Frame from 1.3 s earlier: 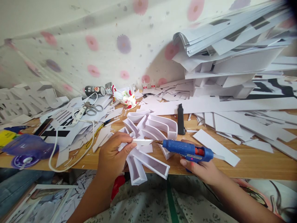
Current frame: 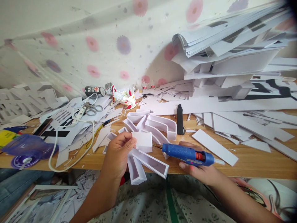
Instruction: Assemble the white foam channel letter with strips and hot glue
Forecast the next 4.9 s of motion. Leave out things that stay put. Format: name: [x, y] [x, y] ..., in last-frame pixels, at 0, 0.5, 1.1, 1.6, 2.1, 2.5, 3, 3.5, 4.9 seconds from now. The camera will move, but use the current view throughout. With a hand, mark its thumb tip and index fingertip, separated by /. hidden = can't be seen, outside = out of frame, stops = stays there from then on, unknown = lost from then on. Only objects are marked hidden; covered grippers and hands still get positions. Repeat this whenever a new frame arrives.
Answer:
blue hot glue gun: [188, 154] [189, 155] [185, 160] [185, 158] [189, 156] [189, 159] [197, 154] [198, 156] [220, 141]
small white foam piece: [142, 140] [147, 132] [152, 131] [152, 131] [151, 131] [152, 132] [152, 133] [151, 133] hidden
left hand: [136, 139]/[134, 142] [143, 136]/[139, 135] [149, 134]/[145, 136] [147, 135]/[144, 136] [147, 136]/[143, 137] [148, 137]/[143, 139] [148, 137]/[143, 139] [147, 138]/[142, 139] [145, 144]/[143, 149]
right hand: [180, 162]/[182, 167] [179, 162]/[177, 161] [176, 164]/[174, 164] [177, 162]/[180, 165] [178, 159]/[181, 163] [179, 161]/[182, 165] [185, 156]/[190, 162] [185, 158]/[189, 164] [203, 147]/[203, 148]

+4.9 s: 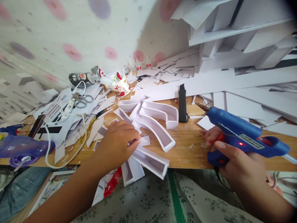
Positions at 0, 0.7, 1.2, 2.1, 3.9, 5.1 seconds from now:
blue hot glue gun: [239, 133] [238, 134] [238, 134] [233, 135] [228, 136] [150, 154]
white foam channel letter: [142, 136] [142, 136] [142, 136] [142, 136] [139, 137] [134, 138]
left hand: [138, 139]/[137, 144] [138, 139]/[137, 146] [139, 140]/[133, 146] [120, 132]/[124, 134] [131, 142]/[140, 143] [126, 142]/[130, 142]
right hand: [214, 141]/[212, 141] [212, 141]/[211, 141] [212, 143]/[209, 142] [209, 141]/[208, 140] [205, 141]/[205, 139] [153, 165]/[159, 170]

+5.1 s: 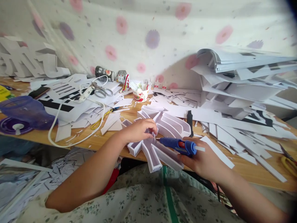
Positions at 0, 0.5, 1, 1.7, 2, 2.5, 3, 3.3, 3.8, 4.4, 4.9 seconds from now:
blue hot glue gun: [179, 146] [179, 146] [197, 148] [222, 150] [221, 150] [220, 151] [219, 152] [218, 151] outside hidden hidden
left hand: [152, 136]/[156, 136] [152, 136]/[156, 136] [154, 136]/[157, 135] [157, 135]/[166, 137] [156, 135]/[170, 138] [158, 135]/[170, 139] [156, 136]/[161, 138] [155, 132]/[154, 133] unknown

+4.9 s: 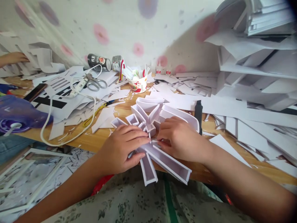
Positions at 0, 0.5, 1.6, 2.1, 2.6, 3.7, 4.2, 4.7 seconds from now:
short wide white foam strip: [230, 151] [230, 151] [230, 151] [230, 151] [230, 151] [230, 151] [230, 151] [241, 158]
left hand: [143, 152]/[151, 142] [143, 150]/[152, 142] [143, 149]/[151, 142] [142, 150]/[152, 142] [143, 149]/[151, 143] [144, 148]/[152, 142] [143, 148]/[151, 142] [139, 144]/[148, 137]
right hand: [159, 142]/[161, 144] [158, 141]/[161, 145] [158, 141]/[161, 145] [159, 141]/[161, 145] [159, 141]/[161, 146] [159, 140]/[161, 144] [163, 136]/[163, 138] [243, 145]/[237, 142]

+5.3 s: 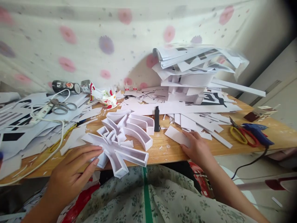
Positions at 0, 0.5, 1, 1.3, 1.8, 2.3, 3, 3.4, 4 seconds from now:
black utility knife: [157, 119] [157, 119] [157, 119] [157, 119] [157, 119] [157, 119] [159, 115] [149, 112] [170, 130]
long white foam strip: [186, 108] [186, 108] [186, 108] [186, 108] [186, 108] [184, 109] [187, 110] [184, 107] [185, 115]
left hand: [97, 160]/[105, 152] [77, 151]/[82, 145] [80, 128]/[81, 127] [101, 116]/[103, 116] [127, 110]/[127, 108] [127, 109]/[124, 108] [125, 107]/[123, 105] [121, 98]/[121, 98] [117, 118]/[124, 109]

